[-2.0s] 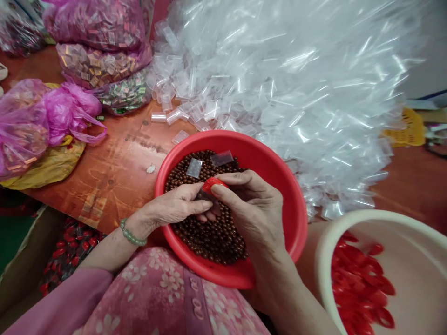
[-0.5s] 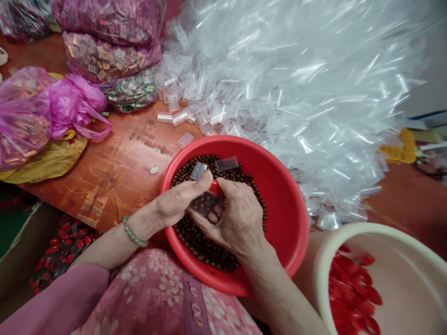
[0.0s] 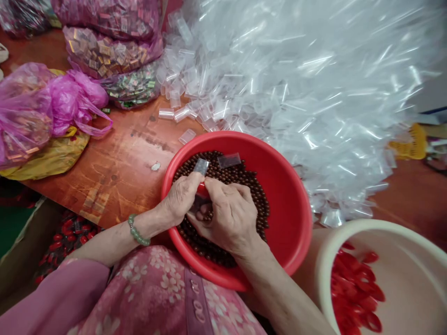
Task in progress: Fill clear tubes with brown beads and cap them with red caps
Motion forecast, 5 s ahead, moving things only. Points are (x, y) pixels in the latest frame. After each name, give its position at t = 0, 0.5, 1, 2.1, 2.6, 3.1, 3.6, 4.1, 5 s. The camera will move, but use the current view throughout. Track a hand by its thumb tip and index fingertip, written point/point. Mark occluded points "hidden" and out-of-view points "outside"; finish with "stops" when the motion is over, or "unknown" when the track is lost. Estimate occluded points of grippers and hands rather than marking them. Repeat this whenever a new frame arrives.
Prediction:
clear plastic tube: (202, 202) (253, 188) (217, 195) (203, 215) hidden hidden hidden hidden hidden
red cap: (203, 190) (277, 177) (223, 178) (206, 200) hidden hidden hidden hidden hidden
clear plastic tube: (201, 167) (201, 167) (201, 167) (201, 167) (201, 167) (196, 178) (199, 203) (202, 206) (213, 203)
left hand: (203, 175)/(205, 193) (189, 152)/(215, 171) (211, 164)/(239, 188) (209, 186)/(215, 202) (75, 225)/(77, 228) unknown
right hand: (189, 207)/(200, 178) (215, 200)/(237, 176) (202, 205)/(223, 169) (196, 222)/(205, 191) (221, 186)/(217, 182) (196, 176)/(197, 174) (195, 200)/(196, 198) (200, 198)/(197, 198) (203, 210)/(188, 205)

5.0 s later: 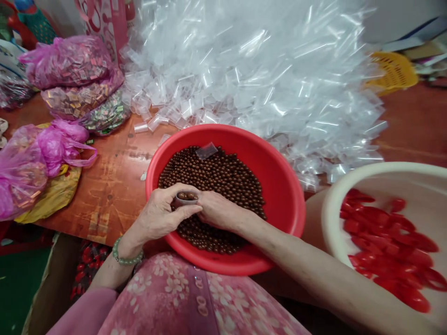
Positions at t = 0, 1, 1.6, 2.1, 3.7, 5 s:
left hand: (200, 207)/(201, 197) (205, 213)/(195, 203) (205, 215)/(197, 204) (199, 212)/(199, 208) (217, 215)/(217, 215) unknown
right hand: (196, 208)/(182, 206) (194, 204)/(194, 198) (194, 204)/(198, 204) (196, 204)/(217, 204) unknown

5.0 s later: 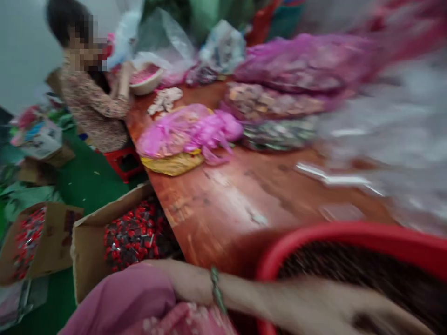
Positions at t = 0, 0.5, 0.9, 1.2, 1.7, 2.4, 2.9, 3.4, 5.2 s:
clear plastic tube: hidden outside outside outside outside (406, 291) (405, 289) (445, 322) outside

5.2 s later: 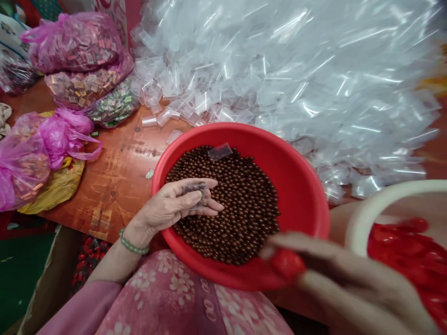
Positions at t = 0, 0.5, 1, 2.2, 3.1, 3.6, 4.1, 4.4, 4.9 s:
clear plastic tube: (196, 193) (203, 198) (198, 195) (191, 203) (178, 217) hidden hidden hidden hidden
clear plastic tube: (220, 153) (220, 153) (220, 153) (220, 153) (220, 153) (214, 154) (206, 174) (200, 187) (190, 210)
red cap: hidden (216, 184) (208, 187) (198, 187) (177, 204) hidden hidden hidden hidden
left hand: (205, 197)/(217, 185) (220, 203)/(222, 196) (221, 203)/(217, 205) (194, 175)/(213, 205) (169, 190)/(191, 200) unknown

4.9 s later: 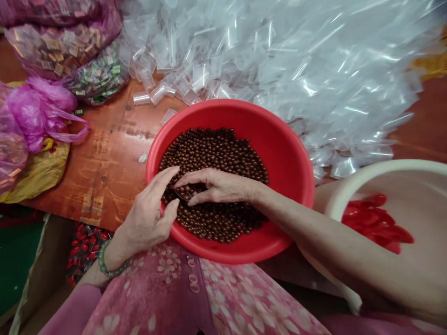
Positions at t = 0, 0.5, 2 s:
clear plastic tube: (184, 193) (200, 181) (213, 189)
left hand: (176, 201)/(182, 169) (210, 189)/(211, 164) (217, 202)/(218, 197)
right hand: (187, 204)/(172, 191) (208, 191)/(193, 182) (220, 205)/(211, 188)

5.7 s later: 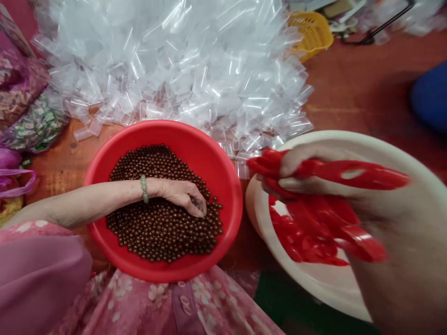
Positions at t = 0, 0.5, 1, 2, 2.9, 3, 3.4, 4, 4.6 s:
clear plastic tube: (198, 204) (167, 225) (141, 224) (129, 219) (113, 248) (108, 253) (126, 247) (129, 257) (138, 248)
bunch of red caps: hidden (172, 177) (174, 185) hidden (172, 244) stops
red cap: hidden hidden hidden (153, 212) (153, 236) (153, 237) (160, 225) (165, 232) (172, 241)
left hand: (201, 218)/(205, 220) (166, 244)/(168, 250) (152, 235)/(161, 226) (147, 227)/(147, 214) (145, 259)/(138, 237) (141, 257)/(136, 237) (155, 246)/(147, 232) (166, 269)/(148, 252) (157, 256)/(153, 241)

